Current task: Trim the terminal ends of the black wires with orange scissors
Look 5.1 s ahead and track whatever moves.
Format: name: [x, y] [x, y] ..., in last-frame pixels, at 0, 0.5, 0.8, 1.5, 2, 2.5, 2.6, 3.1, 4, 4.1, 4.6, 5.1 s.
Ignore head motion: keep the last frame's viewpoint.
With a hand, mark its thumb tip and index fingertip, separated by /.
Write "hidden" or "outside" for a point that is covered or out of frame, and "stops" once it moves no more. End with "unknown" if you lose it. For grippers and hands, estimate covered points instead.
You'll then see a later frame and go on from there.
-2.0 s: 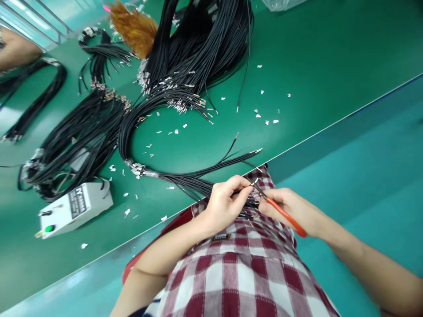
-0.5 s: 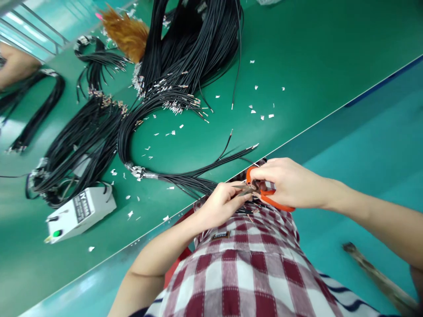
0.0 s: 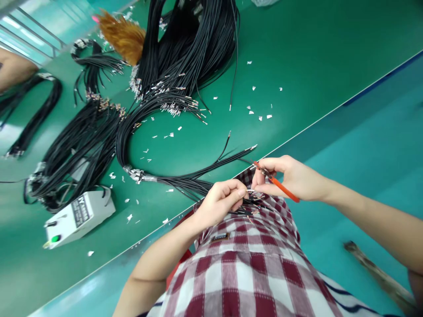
orange scissors: [274, 180] [272, 185] [271, 177] [264, 166] [264, 164] [261, 166] [263, 181] [258, 185] [257, 187] [258, 188] [253, 189] [258, 165]
left hand: [250, 188]/[247, 199] [249, 192]/[250, 197] [250, 189]/[247, 200] [239, 176]/[239, 186] [245, 181]/[240, 183] [236, 173]/[234, 179] [233, 171]/[232, 177] [237, 170]/[232, 178] stops
right hand: [257, 188]/[260, 188] [257, 187]/[263, 188] [253, 191]/[260, 185] [242, 182]/[251, 171] [243, 177]/[254, 167] [240, 178]/[251, 173] [244, 185]/[257, 184] [237, 192]/[257, 193] [235, 188]/[258, 192] [237, 189]/[258, 194] [238, 185]/[250, 186] [234, 169]/[245, 167]

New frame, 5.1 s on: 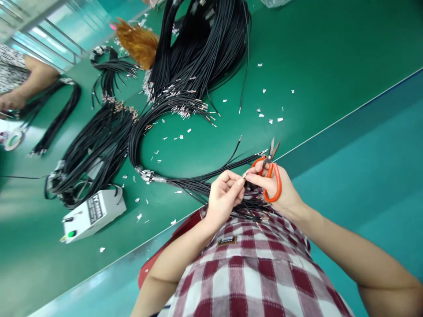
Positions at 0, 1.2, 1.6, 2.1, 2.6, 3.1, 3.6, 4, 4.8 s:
orange scissors: [270, 171] [255, 199] [288, 180] [294, 189] [296, 192] [292, 182] [301, 202] [281, 215] [314, 205]
left hand: [247, 178]/[242, 183] [265, 201]/[251, 209] [256, 188]/[251, 191] [262, 193]/[261, 198] [265, 193]/[262, 195] [267, 188]/[266, 188] [259, 182]/[257, 186] [260, 181]/[258, 185] [265, 198]/[262, 207]
right hand: [245, 174]/[256, 172] [261, 193]/[263, 194] [268, 193]/[276, 187] [269, 191]/[282, 195] [272, 189]/[278, 192] [267, 185]/[280, 188] [283, 199]/[280, 207] [268, 203]/[275, 231] [320, 191]/[304, 215]

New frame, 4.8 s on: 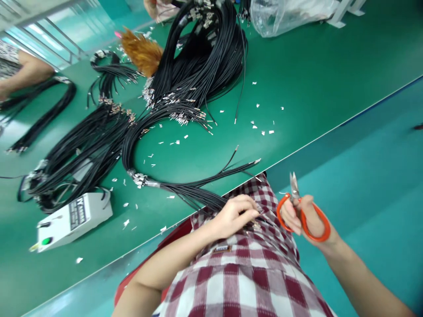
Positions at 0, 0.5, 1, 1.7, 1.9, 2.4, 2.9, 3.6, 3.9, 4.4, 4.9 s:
orange scissors: [299, 210] [296, 187] [290, 188] [282, 182] [276, 179] [278, 181] [286, 217] [277, 206] [277, 212] [272, 213] [282, 200]
tied bundle of black wires: [155, 183] [156, 184] [153, 184] [148, 186] [146, 187] [147, 185] [150, 184] [155, 185] [157, 184] [155, 184] [158, 186]
left hand: [256, 204]/[253, 213] [233, 179]/[233, 180] [259, 195]/[261, 198] [254, 189]/[254, 193] [255, 184]/[254, 192] [255, 185]/[250, 192] [253, 184]/[252, 191] [253, 189]/[252, 196] [253, 187]/[252, 194] [249, 186]/[249, 194] [259, 206]/[260, 214]
right hand: [304, 197]/[291, 220] [279, 182]/[279, 191] [268, 185]/[274, 188] [262, 182]/[269, 183] [259, 179]/[264, 181] [256, 182]/[265, 183] [264, 212]/[274, 217] [253, 209]/[274, 215] [255, 209]/[271, 218] [257, 208]/[265, 212] [266, 202]/[270, 204]

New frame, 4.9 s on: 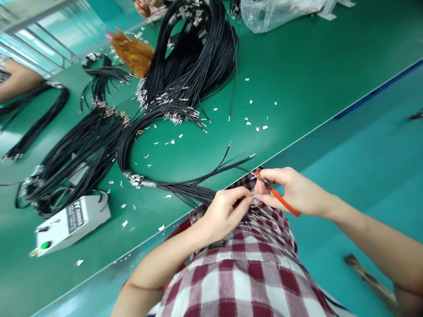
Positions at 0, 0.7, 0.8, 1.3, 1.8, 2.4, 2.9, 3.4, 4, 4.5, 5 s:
orange scissors: [274, 192] [270, 187] [270, 186] [277, 195] [280, 190] [285, 178] [277, 188] [256, 184] [257, 185] [265, 185] [265, 213]
left hand: [252, 199]/[253, 207] [254, 206]/[253, 214] [251, 206]/[253, 210] [250, 189]/[251, 191] [251, 191]/[251, 195] [252, 188]/[254, 188] [251, 184]/[249, 186] [246, 180]/[245, 181] [242, 176]/[239, 180] [241, 177]/[239, 180] [245, 181]/[244, 185]
right hand: [258, 195]/[262, 196] [257, 204]/[263, 199] [256, 203]/[263, 195] [262, 195]/[268, 192] [264, 186]/[266, 189] [261, 180]/[270, 181] [256, 188]/[259, 184] [230, 191]/[244, 186] [233, 192]/[248, 188] [247, 184]/[253, 186] [255, 200]/[256, 226]

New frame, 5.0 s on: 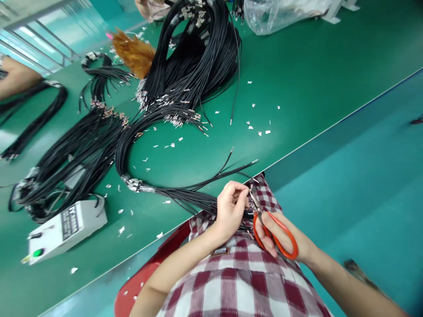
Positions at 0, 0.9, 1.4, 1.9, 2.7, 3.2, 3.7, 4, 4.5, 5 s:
orange scissors: [268, 225] [268, 225] [268, 225] [269, 229] [295, 214] [283, 187] [273, 192] [278, 188] [277, 188] [269, 187]
left hand: [248, 189]/[247, 193] [248, 196]/[251, 200] [248, 196]/[249, 200] [247, 195]/[248, 198] [259, 205]/[256, 210] [250, 184]/[252, 184] [250, 191]/[251, 196] [253, 193]/[252, 198] [250, 192]/[247, 199] [247, 191]/[248, 198]
right hand: [259, 211]/[259, 238] [259, 210]/[263, 238] [258, 210]/[265, 238] [259, 214]/[265, 243] [294, 199]/[286, 225] [263, 186]/[267, 185] [254, 190]/[260, 194] [257, 188]/[265, 187] [253, 190]/[263, 189] [251, 190]/[258, 187]

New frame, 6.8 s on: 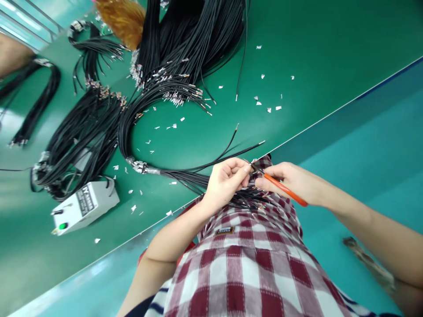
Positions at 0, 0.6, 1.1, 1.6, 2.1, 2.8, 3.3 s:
orange scissors: [276, 183] [277, 188] [295, 169] [264, 194] [264, 201] [281, 187] [311, 174]
left hand: [256, 164]/[251, 173] [253, 166]/[250, 173] [258, 171]/[255, 179] [264, 195]/[264, 197] [266, 203]/[254, 206] [268, 201]/[256, 206] [258, 175]/[258, 176]
right hand: [252, 186]/[273, 191] [254, 187]/[277, 193] [268, 176]/[276, 174] [267, 185]/[269, 192] [267, 195]/[270, 201] [267, 195]/[270, 194] [279, 185]/[286, 183]

